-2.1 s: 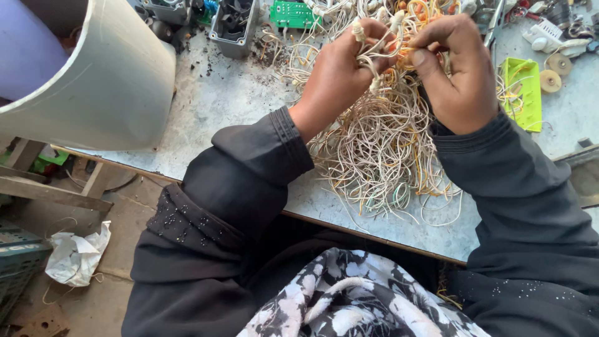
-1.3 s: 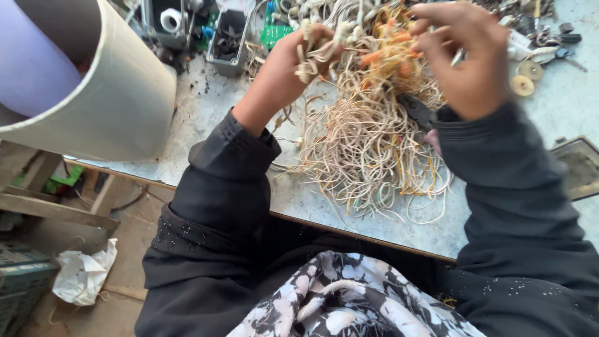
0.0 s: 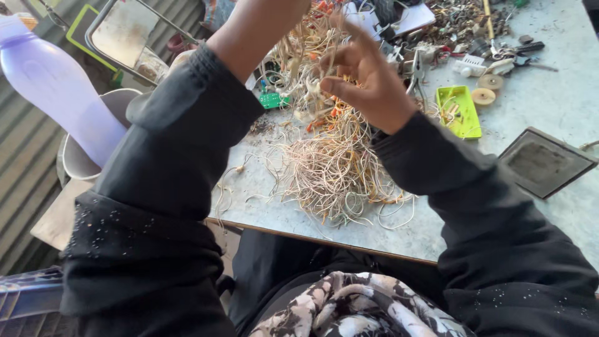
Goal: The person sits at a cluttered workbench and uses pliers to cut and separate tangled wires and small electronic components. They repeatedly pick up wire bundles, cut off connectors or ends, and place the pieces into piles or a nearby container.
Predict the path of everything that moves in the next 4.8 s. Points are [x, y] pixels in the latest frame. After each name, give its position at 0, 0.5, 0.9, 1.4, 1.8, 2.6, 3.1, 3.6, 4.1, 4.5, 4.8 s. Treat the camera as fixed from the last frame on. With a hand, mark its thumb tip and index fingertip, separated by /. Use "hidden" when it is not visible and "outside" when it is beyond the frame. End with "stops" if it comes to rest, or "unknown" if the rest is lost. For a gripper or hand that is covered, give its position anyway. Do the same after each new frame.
bundle of knotted white cords: [304, 51] [283, 59] [258, 67] [208, 83] [461, 174] [570, 167] [585, 175] outside outside outside outside
left hand: [217, 48]/[216, 38] [210, 37]/[208, 30] [183, 24]/[183, 19] [241, 43]/[250, 42] [516, 193]/[531, 154] [466, 214]/[491, 178] [462, 188]/[486, 170] [455, 195]/[483, 174] [486, 211]/[487, 169] [497, 210]/[503, 154] [512, 310]/[531, 199]
right hand: [331, 83]/[337, 31] [328, 107]/[319, 58] [369, 63]/[359, 62] [513, 50]/[488, 76] [448, 261]/[531, 193] [594, 157]/[568, 135] [581, 201]/[589, 163] outside outside/[590, 181] outside [595, 278]/[590, 285]

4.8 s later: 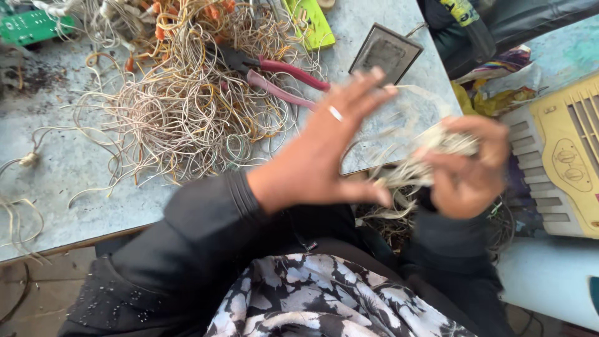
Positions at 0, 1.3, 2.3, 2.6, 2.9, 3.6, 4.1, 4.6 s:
bundle of knotted white cords: [442, 150] [323, 228] [289, 257] [288, 250] [290, 257] [316, 286] [254, 324] [263, 286]
left hand: [381, 202]/[380, 95] [325, 253]/[317, 212] [289, 192]/[308, 199] [264, 196]/[299, 200] [277, 199]/[301, 193] [300, 257]/[329, 234] [187, 328]/[195, 224] [220, 232]/[277, 206]
right hand: [421, 151]/[421, 159] [295, 253]/[289, 224] [253, 336]/[260, 285] [254, 283]/[269, 273] [265, 282]/[270, 269] [306, 319]/[309, 308] outside/[257, 325] [244, 331]/[261, 307]

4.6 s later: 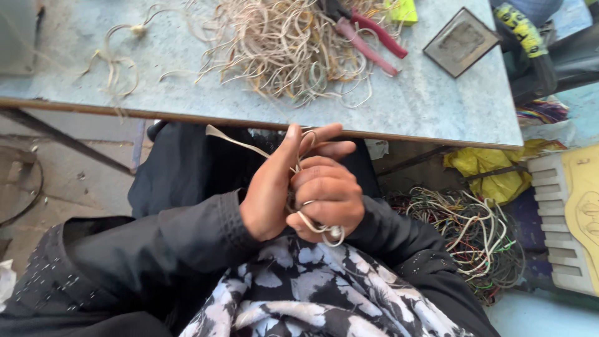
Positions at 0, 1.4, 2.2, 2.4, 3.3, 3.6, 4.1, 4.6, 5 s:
bundle of knotted white cords: [311, 192] [273, 165] [264, 180] [262, 173] [269, 185] [268, 174] [298, 191] [517, 82] [512, 83]
left hand: [291, 128]/[339, 131] [249, 130]/[273, 141] [261, 133]/[295, 149] [257, 126]/[287, 144] [277, 135]/[283, 155] [272, 135]/[295, 146] [271, 134]/[326, 144] [313, 163]/[331, 152] [305, 159]/[316, 138]
right hand: [284, 223]/[302, 211] [284, 126]/[281, 151] [267, 175]/[265, 170] [262, 175]/[257, 166] [261, 217]/[248, 196] [261, 203]/[243, 181] [284, 193]/[293, 185] [505, 65]/[520, 58] [486, 82]/[537, 55]

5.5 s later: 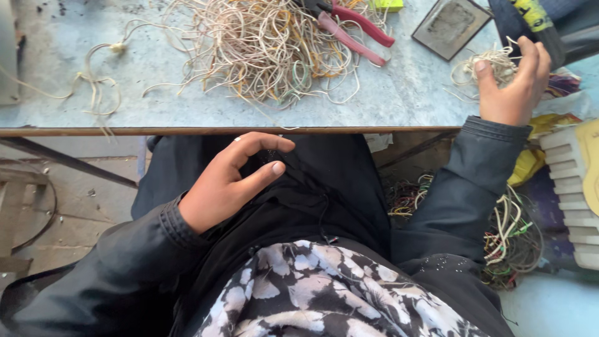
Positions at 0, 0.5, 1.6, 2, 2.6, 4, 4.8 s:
bundle of knotted white cords: [490, 69] [474, 80] stops
tangle of thin cream and yellow wires: [262, 47] [262, 47] [262, 47] [262, 47] [228, 15] [251, 36] [251, 36]
left hand: [280, 169]/[288, 145] [297, 150]/[311, 114] [209, 69]/[212, 55] [224, 84]/[211, 41] [201, 70]/[142, 1] [216, 82]/[194, 21] [219, 79]/[201, 31]
right hand: [480, 72]/[520, 39] [478, 72]/[516, 38] [357, 95]/[363, 69] outside outside outside outside

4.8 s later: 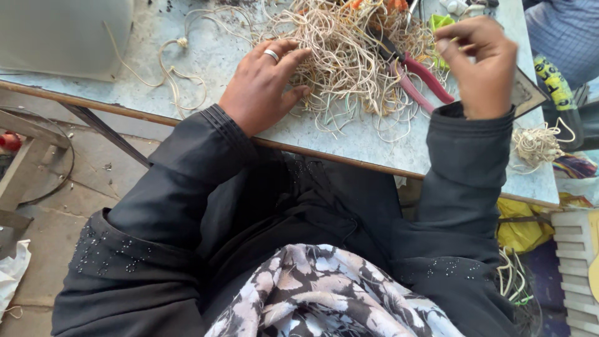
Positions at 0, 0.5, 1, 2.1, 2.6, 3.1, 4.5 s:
left hand: [306, 90]/[306, 49] [306, 89]/[307, 47] [303, 86]/[308, 44] [306, 85]/[308, 47] [304, 84]/[306, 47] [301, 85]/[305, 47] [319, 102]/[333, 67]
right hand: [441, 46]/[438, 43] [399, 131]/[402, 125] [546, 118]/[546, 121] [512, 110]/[527, 106] [522, 108]/[537, 97] [532, 108]/[534, 103] [416, 88]/[420, 77]

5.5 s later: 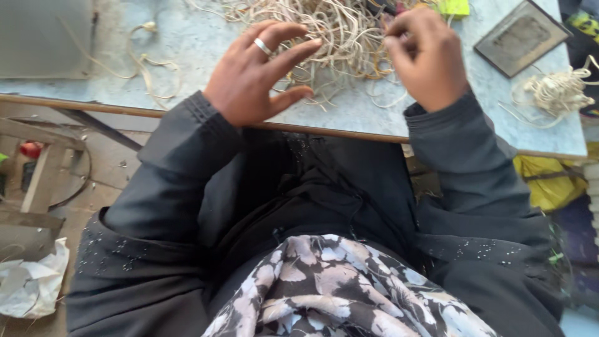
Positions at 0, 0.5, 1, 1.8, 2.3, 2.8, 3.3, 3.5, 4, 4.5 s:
tangle of thin cream and yellow wires: [332, 39] [332, 39] [286, 44] [239, 8] [222, 33] stops
left hand: [311, 92]/[319, 38] [288, 93]/[287, 25] [291, 112]/[280, 15] [193, 23]/outside [160, 66]/outside [213, 67]/[153, 22] [182, 45]/[191, 27] [168, 40]/[163, 23] outside [269, 56]/[278, 27]
right hand: [393, 42]/[394, 36] outside [298, 79]/[277, 56] unknown

